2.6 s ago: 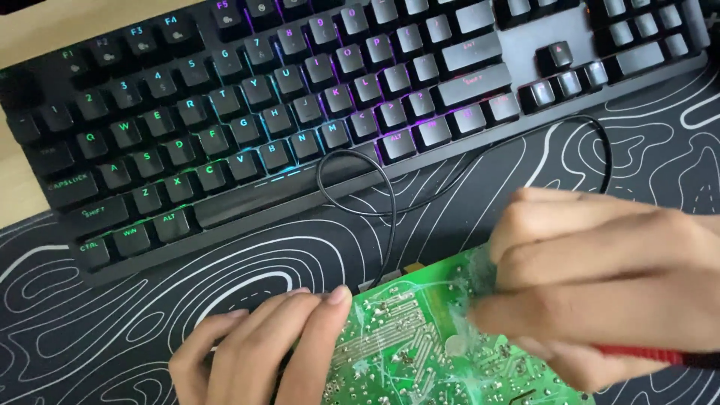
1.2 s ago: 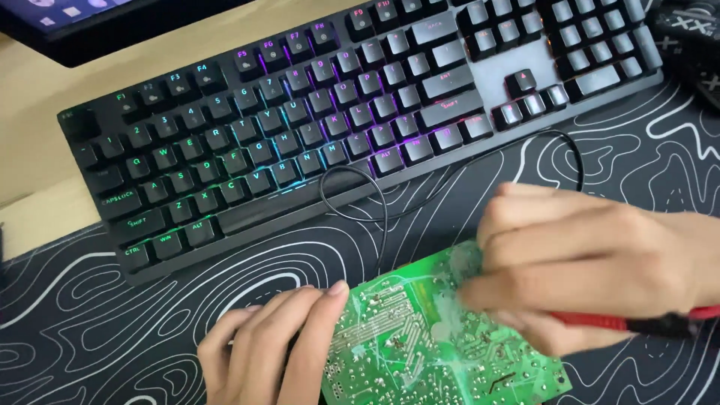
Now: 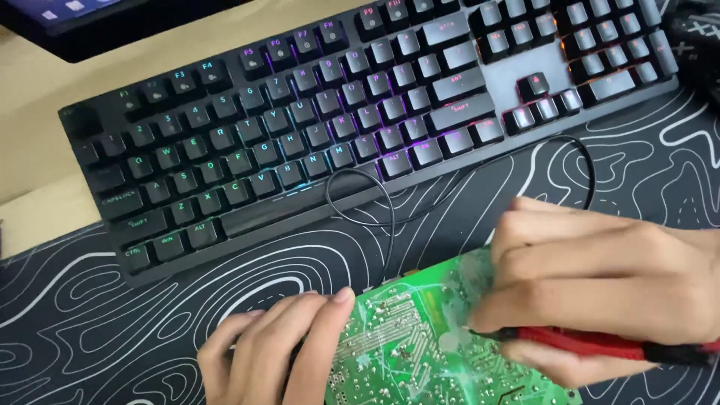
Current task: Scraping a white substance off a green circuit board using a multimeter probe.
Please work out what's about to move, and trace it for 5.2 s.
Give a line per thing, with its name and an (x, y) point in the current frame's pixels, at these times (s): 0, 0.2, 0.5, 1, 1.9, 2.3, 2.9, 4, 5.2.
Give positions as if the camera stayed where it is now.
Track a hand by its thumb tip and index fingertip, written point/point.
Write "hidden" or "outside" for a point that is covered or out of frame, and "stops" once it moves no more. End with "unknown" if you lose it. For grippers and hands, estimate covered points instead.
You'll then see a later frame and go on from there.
red and black multimeter probe: (585, 343) (584, 341) (578, 332) (580, 314) (577, 327) (580, 335) (573, 313) (612, 259) (652, 274)
left hand: (349, 352)/(347, 287) (354, 362)/(348, 289) (365, 367)/(346, 287) (345, 333)/(345, 291) (351, 346)/(343, 289) (338, 325)/(343, 290) (355, 354)/(347, 290) (340, 335)/(343, 297) (345, 353)/(336, 294)
right hand: (492, 336)/(470, 324) (493, 350)/(478, 324) (508, 354)/(474, 324) (511, 336)/(479, 315) (507, 343)/(478, 326) (502, 342)/(479, 330) (505, 323)/(479, 316) (535, 279)/(535, 277) (552, 284)/(563, 291)

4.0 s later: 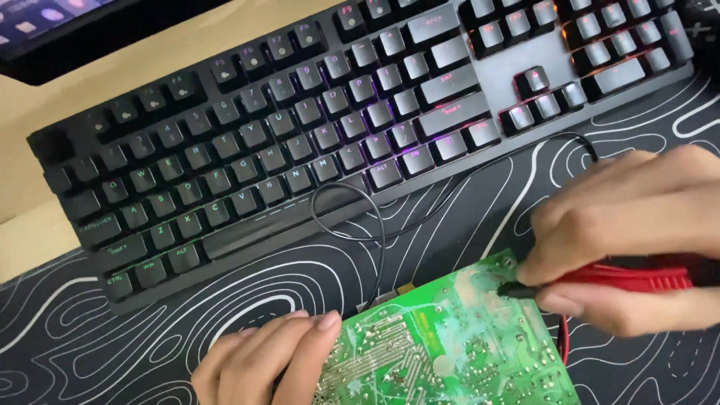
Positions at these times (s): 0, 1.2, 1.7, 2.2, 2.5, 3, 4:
red and black multimeter probe: (616, 278) (662, 298) (670, 306) (674, 302) (671, 293) (674, 302) (675, 294)
left hand: (327, 358)/(333, 313) (333, 377)/(326, 310) (333, 397)/(331, 304) (320, 362)/(330, 301) (322, 370)/(326, 304) (318, 347)/(324, 305) (320, 345)/(324, 305)
right hand: (532, 299)/(532, 295) (550, 307)/(563, 311) (556, 309)/(572, 317) (569, 323)/(573, 322) (564, 314)/(567, 324) (568, 309)/(587, 319) (566, 298)/(570, 310)

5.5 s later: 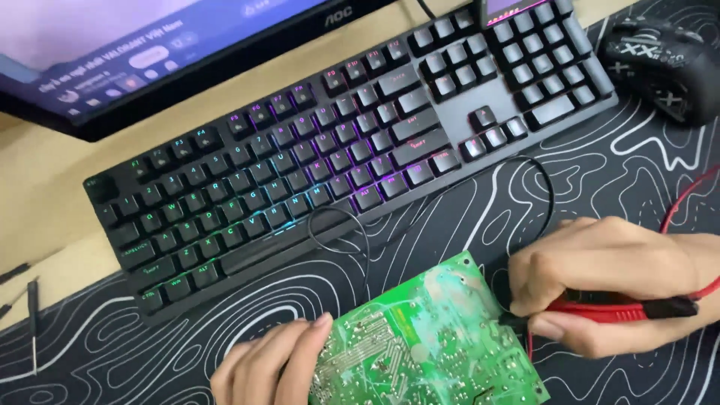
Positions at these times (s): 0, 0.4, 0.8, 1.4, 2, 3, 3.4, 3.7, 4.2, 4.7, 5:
left hand: (320, 363)/(326, 319) (336, 385)/(329, 315) (326, 362)/(327, 318) (322, 346)/(328, 325) (316, 343)/(324, 324) (322, 357)/(326, 323) (317, 357)/(327, 324) (319, 354)/(325, 324) (322, 365)/(329, 320) (326, 374)/(329, 318) (326, 372)/(330, 318)
right hand: (533, 332)/(538, 328) (527, 321)/(533, 323) (536, 325)/(556, 331) (535, 319)/(550, 326) (540, 322)/(546, 327) (533, 313)/(538, 321) (539, 322)/(548, 335) (536, 323)/(545, 332) (537, 324)/(544, 335) (536, 317)/(542, 327) (533, 317)/(542, 322)

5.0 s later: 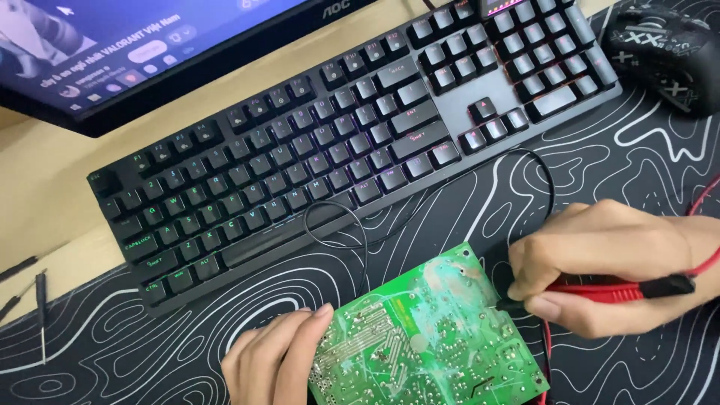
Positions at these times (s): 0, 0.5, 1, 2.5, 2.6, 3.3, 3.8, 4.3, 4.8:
red and black multimeter probe: (599, 292) (605, 308) (597, 292) (598, 295) (602, 301) (603, 311) (615, 329) (613, 309) (613, 309)
left hand: (326, 359)/(329, 307) outside/(333, 308) outside/(332, 307) outside/(335, 308) outside/(334, 309) outside/(333, 309) outside/(331, 312) outside/(333, 308) (344, 403)/(332, 308)
right hand: (529, 304)/(539, 308) (532, 312)/(543, 319) (528, 306)/(533, 310) (531, 309)/(531, 311) (529, 313)/(536, 317) (533, 328)/(544, 331) (536, 336)/(550, 341) (534, 314)/(544, 323) (533, 317)/(539, 323)

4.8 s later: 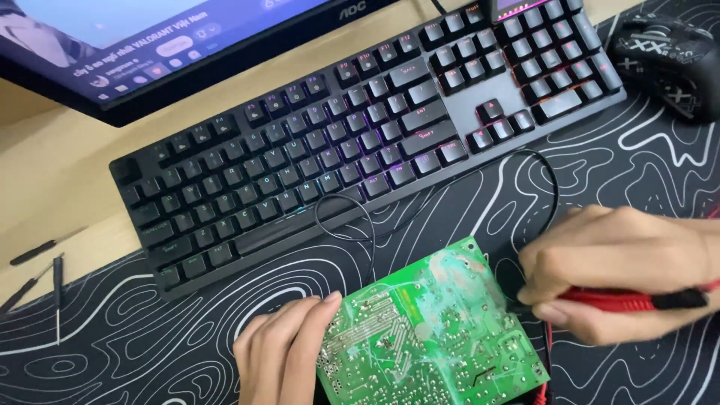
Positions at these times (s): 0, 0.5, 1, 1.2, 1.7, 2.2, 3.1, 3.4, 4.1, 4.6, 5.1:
red and black multimeter probe: (610, 300) (600, 288) (588, 279) (595, 288) (601, 289) (588, 273) (588, 272) (584, 263) (587, 281) (584, 277) (585, 275)
left hand: (351, 383)/(339, 298) (356, 382)/(339, 297) (361, 398)/(339, 297) (358, 395)/(338, 298) (346, 389)/(336, 297) (345, 387)/(337, 295) (349, 393)/(336, 297) (349, 388)/(338, 297) (345, 391)/(337, 298) (349, 399)/(336, 299) (340, 383)/(337, 297)
right hand: (533, 307)/(539, 314) (531, 302)/(531, 304) (524, 283)/(515, 284) (528, 287)/(519, 288) (531, 292)/(527, 298) (518, 279)/(524, 286) (522, 281)/(519, 282) (525, 271)/(519, 268) (526, 286)/(518, 286) (523, 285)/(514, 282) (523, 286)/(526, 292)

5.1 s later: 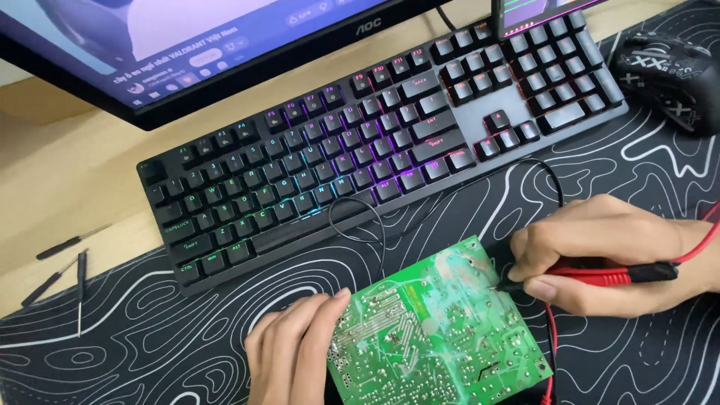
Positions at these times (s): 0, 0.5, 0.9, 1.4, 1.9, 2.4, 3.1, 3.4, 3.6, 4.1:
red and black multimeter probe: (587, 276) (588, 277) (582, 271) (582, 267) (579, 253) (582, 250) (573, 255) (566, 258) (570, 261) (586, 265)
left hand: (353, 371)/(348, 293) (357, 379)/(349, 292) (363, 395)/(348, 293) (360, 370)/(349, 295) (343, 329)/(347, 295) (345, 334)/(347, 294) (342, 332)/(347, 295) (347, 347)/(346, 295) (348, 346)/(347, 294) (347, 337)/(346, 295)
right hand: (528, 285)/(531, 291) (528, 285)/(526, 290) (526, 284)/(525, 285) (529, 281)/(529, 286) (528, 272)/(529, 278) (531, 269)/(543, 277) (523, 272)/(522, 277) (516, 276)/(517, 280) (517, 279)/(516, 280) (528, 278)/(532, 282)

